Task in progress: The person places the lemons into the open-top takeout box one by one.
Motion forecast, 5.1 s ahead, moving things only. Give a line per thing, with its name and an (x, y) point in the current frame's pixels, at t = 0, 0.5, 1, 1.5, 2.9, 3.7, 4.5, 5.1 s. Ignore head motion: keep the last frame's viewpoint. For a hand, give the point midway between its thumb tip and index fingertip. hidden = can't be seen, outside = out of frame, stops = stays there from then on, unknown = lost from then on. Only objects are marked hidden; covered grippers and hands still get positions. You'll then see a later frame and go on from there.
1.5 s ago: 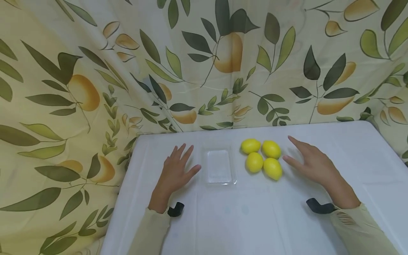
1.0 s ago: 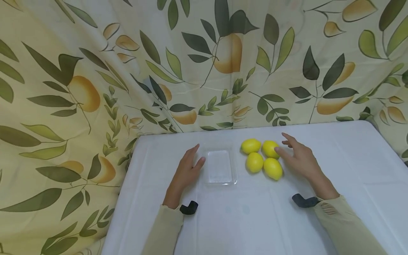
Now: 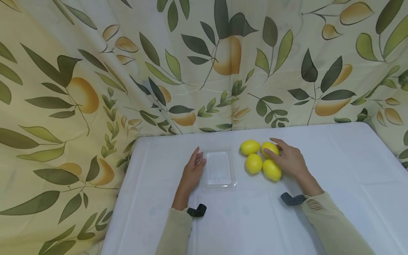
yellow lemon: (270, 150) (270, 150) (270, 149) (269, 148) (248, 140) (224, 144) (213, 149) (212, 151)
right hand: (274, 144) (274, 146) (275, 145) (275, 143) (252, 135) (228, 140) (216, 145) (215, 149)

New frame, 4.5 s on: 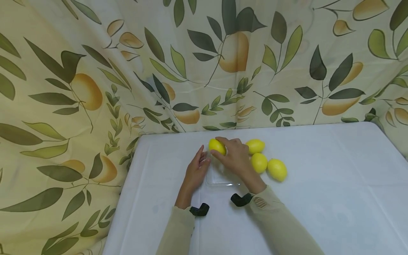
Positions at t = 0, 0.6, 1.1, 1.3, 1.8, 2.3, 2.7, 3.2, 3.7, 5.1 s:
yellow lemon: (217, 147) (216, 150) (217, 152) (218, 152) (217, 153) stops
yellow lemon: (277, 169) (277, 169) (277, 169) (277, 169) (277, 169) (277, 169) (277, 169) (277, 169) (276, 169) (271, 161)
right hand: (220, 144) (219, 148) (221, 149) (221, 150) (221, 150) (246, 141) (272, 142) (281, 156) (280, 166) (276, 158)

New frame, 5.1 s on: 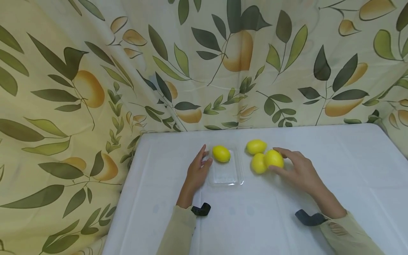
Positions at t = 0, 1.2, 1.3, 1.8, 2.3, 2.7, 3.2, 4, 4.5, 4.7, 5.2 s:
yellow lemon: (274, 161) (249, 152) (246, 151) (235, 147) (233, 148) (231, 148) (232, 149) (231, 152) (227, 155) stops
right hand: (278, 158) (253, 150) (250, 149) (239, 146) (236, 147) (235, 148) (235, 149) (235, 151) (239, 148) (246, 145) (265, 146)

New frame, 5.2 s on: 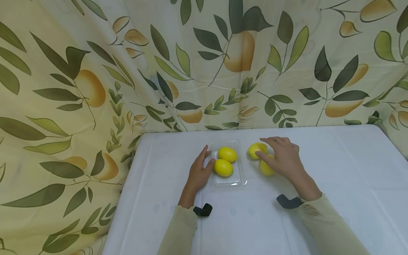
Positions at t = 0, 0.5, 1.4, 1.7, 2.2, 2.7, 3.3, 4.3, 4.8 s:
yellow lemon: (267, 166) (269, 165) (268, 164) (268, 165) (266, 164) (255, 161) (239, 164) (234, 167) (234, 168)
right hand: (265, 146) (275, 160) (273, 164) (273, 164) (271, 163) (260, 160) (244, 164) (238, 165) (238, 166)

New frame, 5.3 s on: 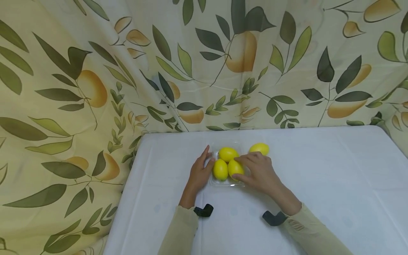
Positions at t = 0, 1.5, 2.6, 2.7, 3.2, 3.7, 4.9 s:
yellow lemon: (259, 149) (259, 149) (257, 153) (256, 154) (256, 156) (254, 151) (237, 150)
right hand: (241, 168) (243, 165) (261, 152) (261, 153) (262, 155) (258, 149) (240, 149)

